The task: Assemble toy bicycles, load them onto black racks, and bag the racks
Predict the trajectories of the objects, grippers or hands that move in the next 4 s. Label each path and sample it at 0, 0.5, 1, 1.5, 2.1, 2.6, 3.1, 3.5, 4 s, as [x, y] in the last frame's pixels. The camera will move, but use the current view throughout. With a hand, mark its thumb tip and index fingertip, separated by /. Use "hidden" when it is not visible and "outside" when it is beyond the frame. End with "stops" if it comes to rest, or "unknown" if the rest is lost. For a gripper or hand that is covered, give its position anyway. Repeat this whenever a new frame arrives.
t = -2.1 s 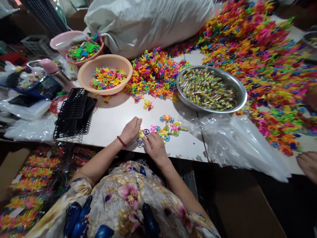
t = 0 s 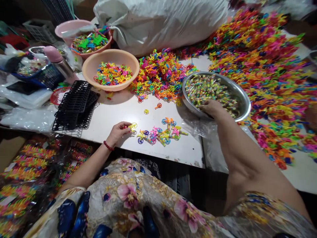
yellow toy bicycle with red and yellow wheels: [132, 128] [124, 127] [126, 131] [129, 135] [132, 136] [138, 136] hidden hidden hidden
toy bicycle with blue wheels: hidden hidden hidden hidden hidden hidden [144, 97] [132, 102] [140, 126]
small bunch of candy sticks: hidden [190, 97] [138, 130] [139, 135] [140, 139] [143, 143] [158, 141] [156, 141] [147, 133]
left hand: [132, 129]/[130, 124] [125, 124]/[124, 120] [126, 122]/[124, 125] [129, 127]/[127, 128] [133, 129]/[130, 130] [139, 126]/[137, 129] [146, 99]/[144, 96] [128, 95]/[128, 99] [137, 119]/[140, 119]
right hand: [197, 107]/[201, 108] [187, 98]/[189, 96] [136, 130]/[134, 130] [133, 134]/[134, 134] [134, 138]/[133, 138] [139, 139]/[135, 140] [155, 137]/[152, 132] [151, 139]/[148, 137] [142, 131]/[141, 130]

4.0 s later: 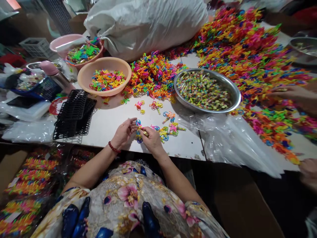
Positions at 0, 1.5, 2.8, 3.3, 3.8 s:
toy bicycle with blue wheels: [137, 126] [136, 133] hidden hidden hidden
pink and red toy bicycle: [140, 105] [140, 105] [134, 104] [130, 121] [127, 119]
yellow toy bicycle with pink wheels: [156, 106] [156, 106] [156, 105] [162, 114] hidden
left hand: [133, 120]/[136, 119] [135, 125]/[133, 125] [139, 107]/[133, 105] [132, 118]/[128, 118] [125, 118]/[124, 118]
right hand: [139, 130]/[139, 130] [137, 134]/[137, 133] [158, 109]/[159, 109] [164, 119]/[163, 120] [142, 113]/[146, 108]

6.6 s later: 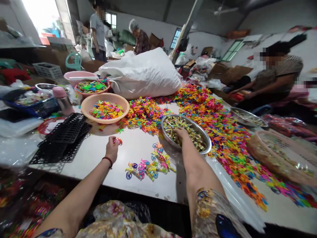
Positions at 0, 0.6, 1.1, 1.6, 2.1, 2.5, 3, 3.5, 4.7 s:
pink and red toy bicycle: [118, 141] [121, 137] [123, 138] [119, 140] [117, 150] [121, 161] [122, 164] [123, 165] [133, 157]
green toy bicycle with red wheel: [119, 129] [119, 129] [119, 129] [119, 129] [119, 129] [119, 129] [119, 129] [119, 129] [120, 147]
handful of candy sticks: [177, 131] [146, 134] [142, 137] [138, 140] [144, 138] stops
left hand: [117, 140]/[116, 138] [114, 140]/[114, 135] [116, 140]/[119, 138] [115, 137]/[115, 138] [116, 141]/[117, 146] [121, 151]/[120, 156] [124, 154]/[124, 159] [126, 156]/[122, 163] [120, 145]/[118, 148]
right hand: [171, 129]/[174, 129] [136, 138]/[140, 135] unknown

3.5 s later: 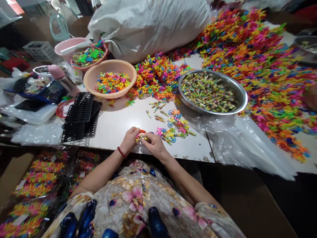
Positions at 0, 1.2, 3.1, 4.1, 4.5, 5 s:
pink and red toy bicycle: [140, 136] [149, 127] stops
green toy bicycle with red wheel: [130, 102] [134, 121] [161, 127] hidden hidden hidden
left hand: [142, 128]/[139, 134] [133, 118]/[132, 121] [117, 108]/[113, 106] [122, 98]/[123, 99] [144, 97]/[146, 91] [128, 102]/[126, 104]
right hand: [140, 139]/[139, 142] [147, 129]/[149, 130] [161, 136]/[161, 130] [143, 146]/[142, 141] [143, 146]/[142, 145] [144, 145]/[142, 144]

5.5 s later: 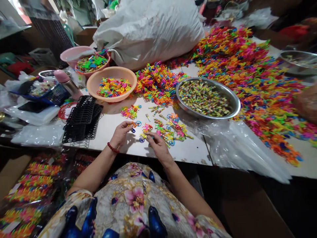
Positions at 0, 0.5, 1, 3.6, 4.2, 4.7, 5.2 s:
orange toy bicycle with blue wheels: [135, 125] [137, 136] [134, 138] hidden hidden hidden hidden
orange toy bicycle with green and pink wheels: hidden hidden hidden [111, 121] [127, 136] [129, 139] [132, 140]
left hand: [134, 125]/[132, 124] [137, 134]/[135, 130] [133, 129]/[132, 134] [113, 120]/[116, 124] [126, 135]/[125, 137] [128, 133]/[128, 136] [131, 135]/[131, 136]
right hand: [147, 137]/[145, 135] [141, 139]/[142, 136] [140, 139]/[140, 136] [128, 130]/[130, 130] [130, 134]/[129, 135] [133, 140]/[132, 138] [134, 140]/[134, 143]

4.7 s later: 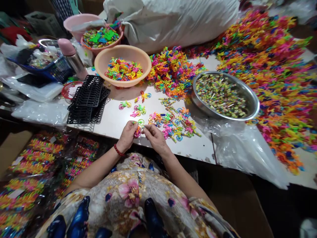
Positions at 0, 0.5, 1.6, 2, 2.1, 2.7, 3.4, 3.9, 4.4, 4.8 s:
orange toy bicycle with green and pink wheels: [139, 128] [142, 130] [170, 123] hidden hidden hidden hidden hidden hidden hidden
green and yellow toy bicycle: [125, 105] [125, 105] [127, 105] [127, 110] [128, 115] [139, 124] [139, 127] [140, 128] [178, 118] hidden
left hand: [139, 122]/[138, 125] [142, 125]/[140, 125] [128, 105]/[128, 104] [129, 108]/[125, 107] [130, 109]/[127, 111] [141, 117]/[138, 121] [139, 119]/[137, 125] [141, 120]/[137, 127] [140, 116]/[138, 113] [136, 112]/[134, 116]
right hand: [143, 130]/[142, 128] [145, 130]/[143, 133] [168, 124]/[169, 123] [169, 108]/[170, 110] [169, 107]/[170, 108] [144, 126]/[142, 127] [144, 128]/[142, 126] [142, 132]/[139, 129] [173, 121]/[172, 118] [170, 105]/[170, 103]

